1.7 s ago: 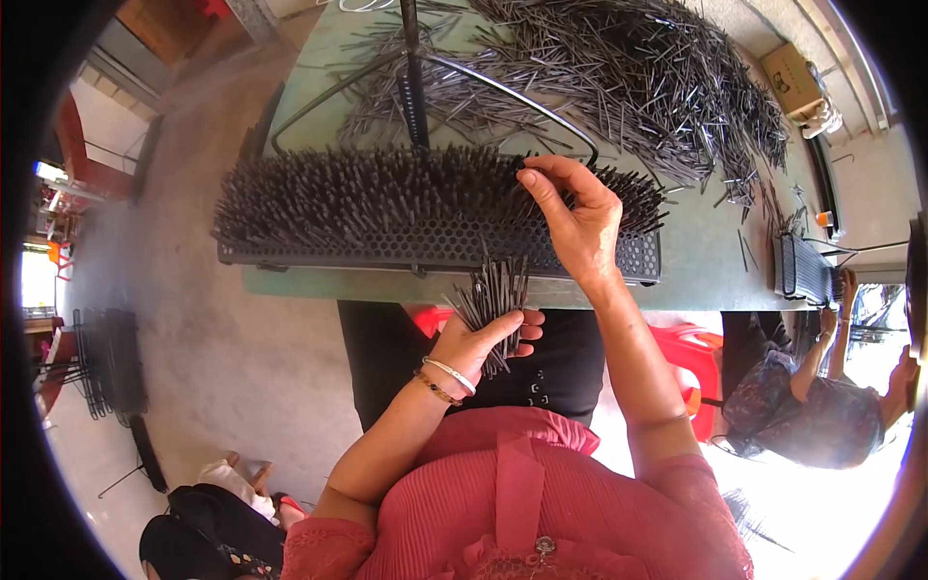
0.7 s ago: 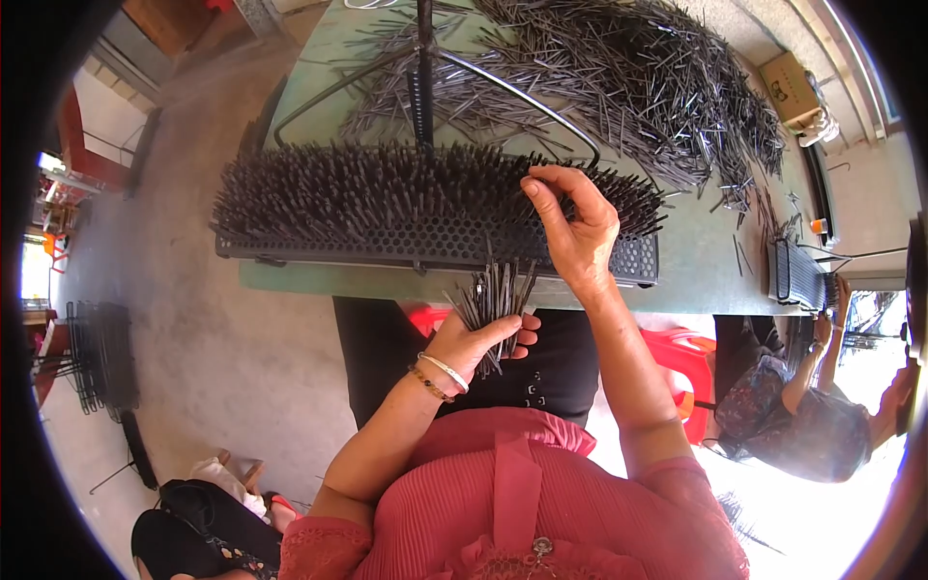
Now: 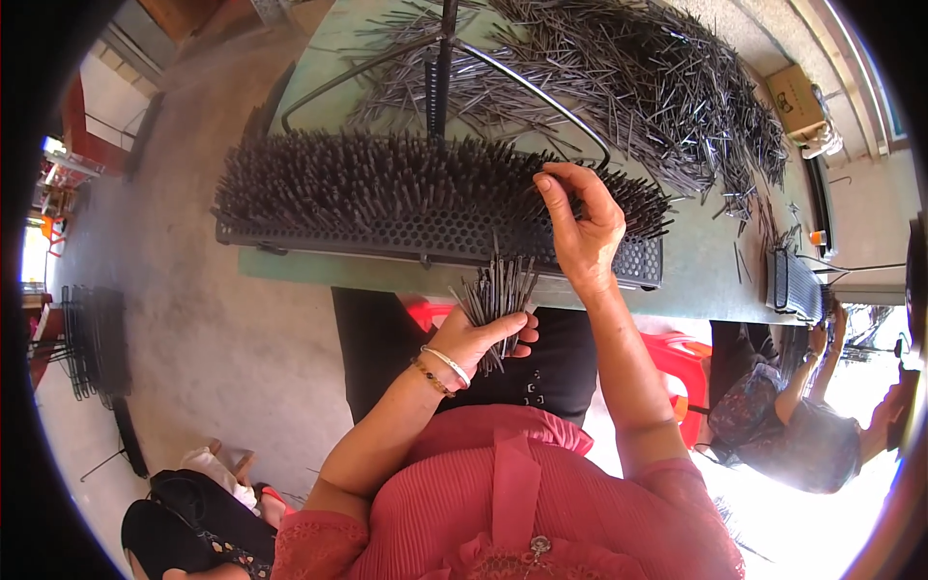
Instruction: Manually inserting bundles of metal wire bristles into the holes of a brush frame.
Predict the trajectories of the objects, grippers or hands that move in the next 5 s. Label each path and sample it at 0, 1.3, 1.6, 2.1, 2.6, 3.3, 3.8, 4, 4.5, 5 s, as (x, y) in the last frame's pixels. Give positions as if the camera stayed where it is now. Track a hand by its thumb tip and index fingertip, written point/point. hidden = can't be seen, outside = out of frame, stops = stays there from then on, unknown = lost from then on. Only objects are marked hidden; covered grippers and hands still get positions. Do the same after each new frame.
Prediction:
bundle of dark wire bristles: (496, 303) (494, 304) (525, 304) (508, 296) stops
small pinch of wire bristles: hidden hidden hidden hidden hidden (571, 228) (568, 197) (568, 200) (557, 201) hidden
left hand: (522, 317)/(527, 310) (517, 321)/(525, 317) (544, 328)/(551, 321) (532, 312)/(537, 306) (529, 308)/(533, 299) stops
right hand: (543, 183)/(553, 168) (537, 208)/(540, 189) (567, 227)/(559, 225) (545, 186)/(554, 170) (545, 234)/(549, 226) (593, 212)/(586, 201) (584, 188)/(586, 178) (583, 188)/(583, 177) (568, 201)/(575, 185) (558, 209)/(560, 192)

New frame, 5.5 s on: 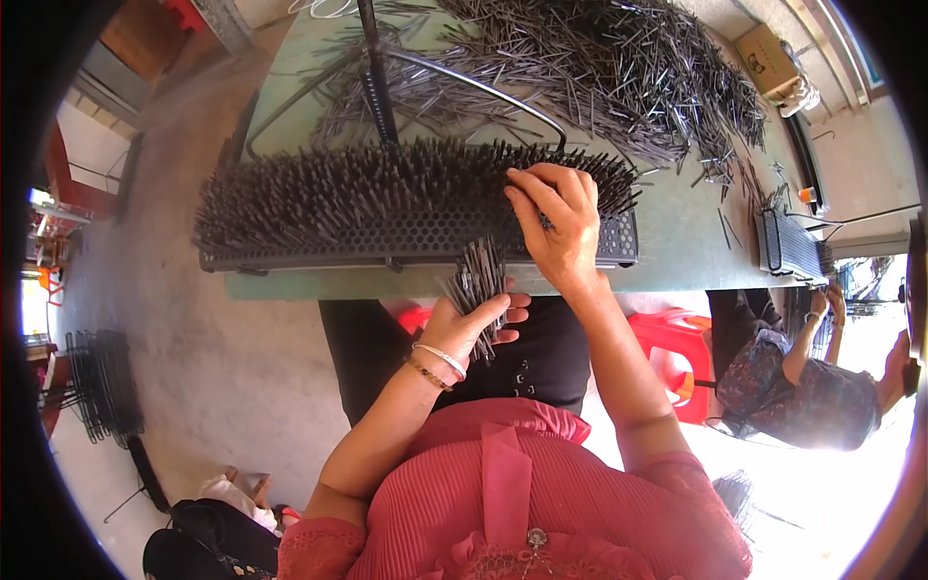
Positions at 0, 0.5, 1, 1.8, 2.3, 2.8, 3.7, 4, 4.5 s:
bundle of dark wire bristles: (478, 287) (494, 292) (493, 286) (492, 289) (494, 291) (506, 285) stops
left hand: (504, 297)/(511, 285) (520, 303)/(529, 292) (516, 290)/(525, 284) (515, 300)/(521, 293) (519, 303)/(525, 296) (530, 299)/(536, 286) stops
right hand: (520, 191)/(520, 173) (523, 260)/(519, 258) (545, 179)/(553, 164) (528, 198)/(532, 171) (521, 201)/(526, 179) (546, 243)/(547, 229) (574, 175)/(573, 164) (576, 176)/(576, 164) (556, 193)/(559, 173)

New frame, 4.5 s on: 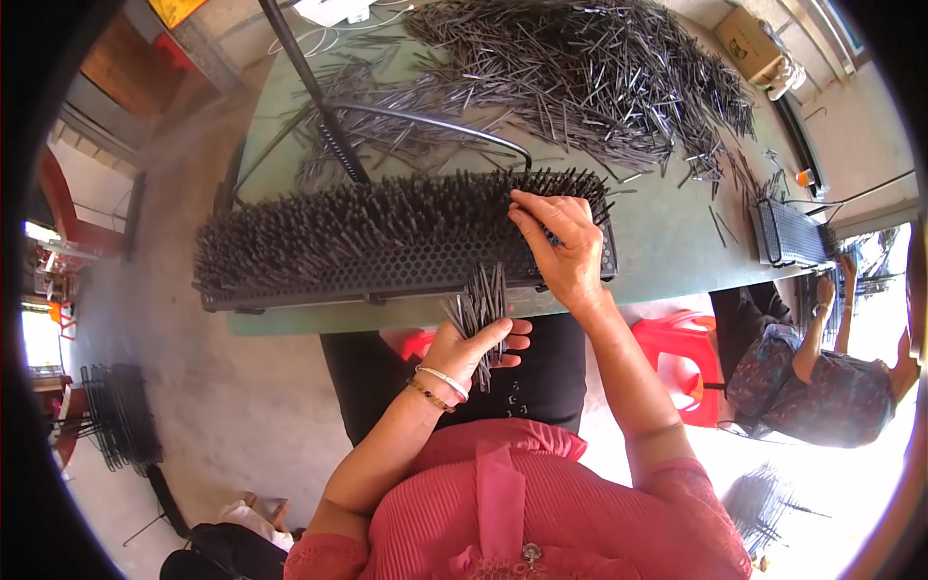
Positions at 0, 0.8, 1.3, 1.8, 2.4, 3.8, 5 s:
bundle of dark wire bristles: (480, 315) (488, 317) (502, 315) (505, 313) (500, 316) (501, 321) (524, 314)
small pinch of wire bristles: hidden hidden hidden (568, 274) (549, 255) hidden hidden
left hand: (506, 321)/(513, 312) (513, 327)/(520, 318) (526, 325)/(532, 317) (532, 315)/(538, 308) (509, 304)/(528, 300) (523, 325)/(530, 315) (549, 321)/(554, 313)
right hand: (522, 216)/(521, 195) (515, 227)/(514, 210) (543, 270)/(550, 248) (586, 237)/(579, 228) (561, 214)/(552, 211) (527, 233)/(523, 207) (577, 264)/(562, 268)

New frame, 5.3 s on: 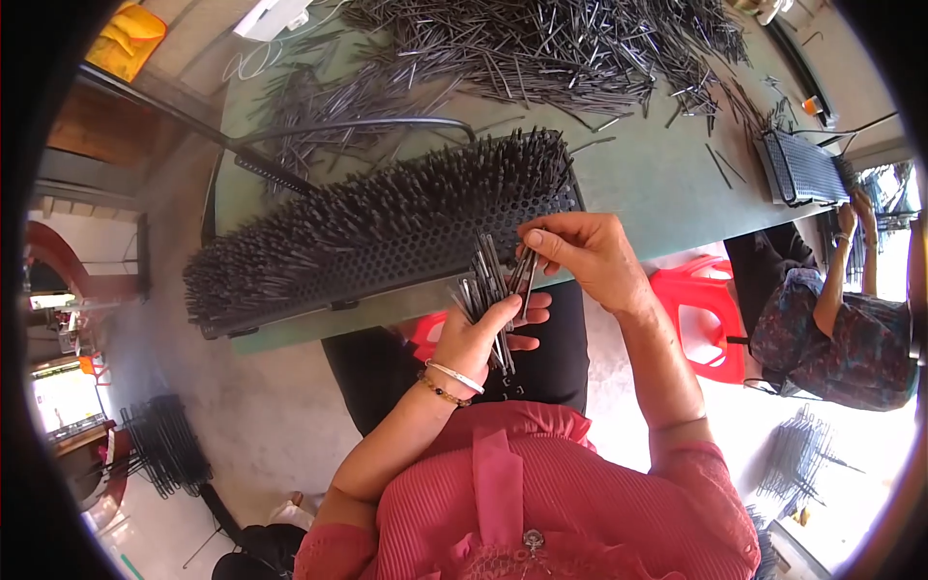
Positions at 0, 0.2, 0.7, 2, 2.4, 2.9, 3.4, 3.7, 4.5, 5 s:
small pinch of wire bristles: (523, 273) (527, 251) (511, 186) hidden hidden hidden hidden hidden hidden hidden
left hand: (514, 297)/(525, 284) (501, 286)/(512, 276) (506, 310)/(515, 301) (509, 311)/(518, 301) unknown
right hand: (534, 235)/(525, 236) (547, 209)/(533, 207) (529, 172)/(521, 159) (523, 173)/(518, 162) (519, 169)/(517, 156) (523, 171)/(522, 159) (503, 176)/(502, 160) (504, 180)/(499, 161) (505, 198)/(501, 179) (520, 177)/(525, 165)

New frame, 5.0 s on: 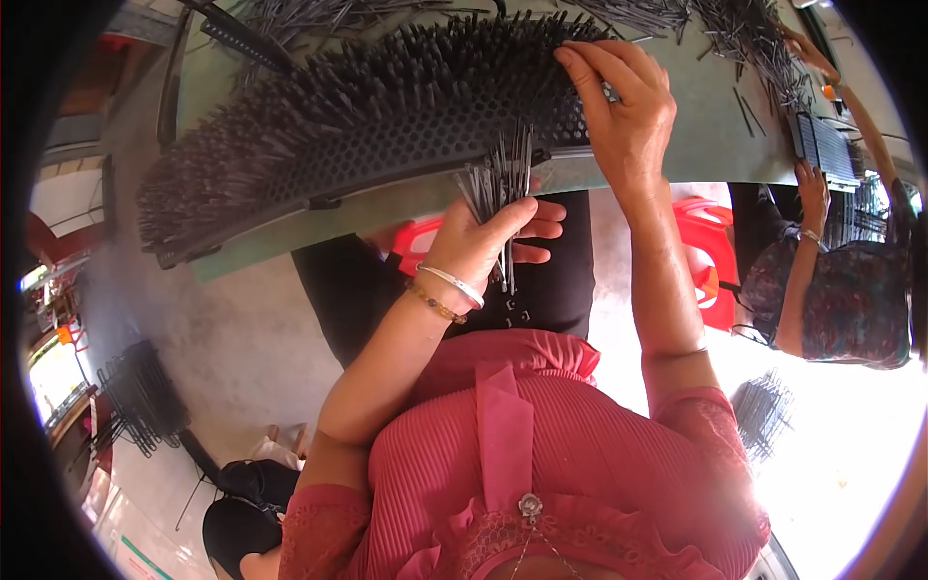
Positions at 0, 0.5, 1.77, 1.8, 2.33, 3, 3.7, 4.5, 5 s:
bundle of dark wire bristles: (499, 196) (493, 204) (496, 195) (497, 196) (502, 199) (522, 218) (526, 200) (571, 200) (559, 202)
small pinch of wire bristles: hidden hidden hidden hidden hidden hidden hidden (626, 169) (626, 78)
left hand: (530, 200)/(540, 190) (534, 208)/(543, 191) (526, 192)/(533, 185) (525, 193)/(532, 184) (533, 188)/(539, 184) (559, 218)/(567, 205) (553, 191)/(564, 193) (602, 210)/(606, 203) (586, 202)/(596, 194)
right hand: (567, 61)/(573, 50) (562, 128)/(565, 98) (599, 60)/(603, 43) (596, 61)/(600, 43) (584, 74)/(582, 52) (579, 147)/(571, 140) (619, 67)/(623, 49) (664, 133)/(650, 126) (655, 58)/(664, 50)

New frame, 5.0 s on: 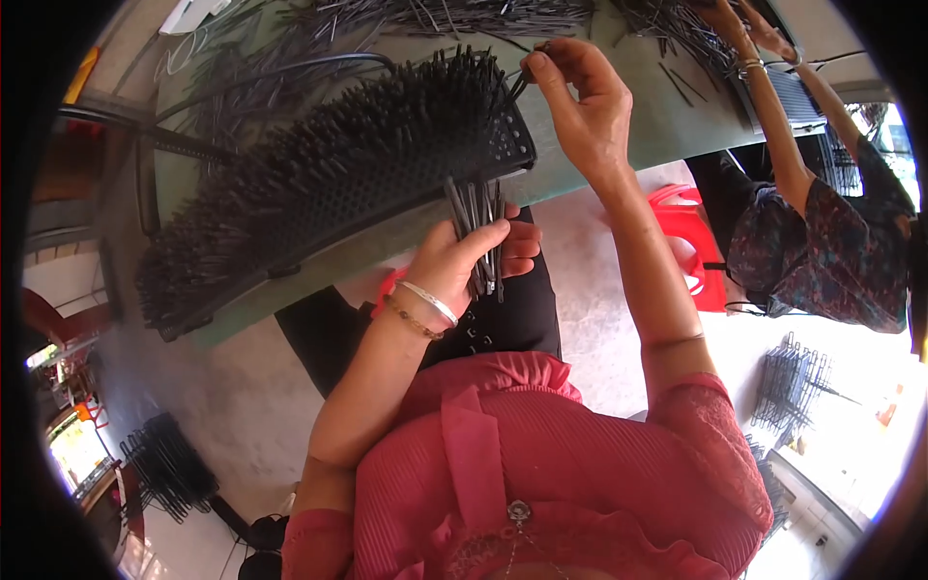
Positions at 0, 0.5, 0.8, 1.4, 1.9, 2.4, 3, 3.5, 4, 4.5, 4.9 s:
bundle of dark wire bristles: (478, 228) (465, 226) (464, 225) (471, 225) (459, 221) (440, 226) (375, 258) (345, 289) (342, 295) stops
small pinch of wire bristles: (512, 91) (495, 93) (490, 99) hidden hidden hidden hidden hidden hidden hidden hidden
left hand: (501, 222)/(516, 211) (488, 220)/(503, 207) (488, 221)/(504, 215) (492, 227)/(508, 220) (480, 227)/(496, 220) (459, 230)/(476, 219) (385, 261)/(409, 245) (354, 288)/(368, 267) (347, 293)/(364, 274) stops
right hand: (532, 62)/(544, 50) (504, 76)/(517, 54) (501, 87)/(511, 65) (498, 97)/(495, 79) (508, 91)/(507, 71) (527, 95)/(531, 81) (392, 220)/(393, 218) (239, 192)/(232, 175) (247, 209)/(226, 191) (251, 226)/(232, 218) (244, 226)/(228, 217)

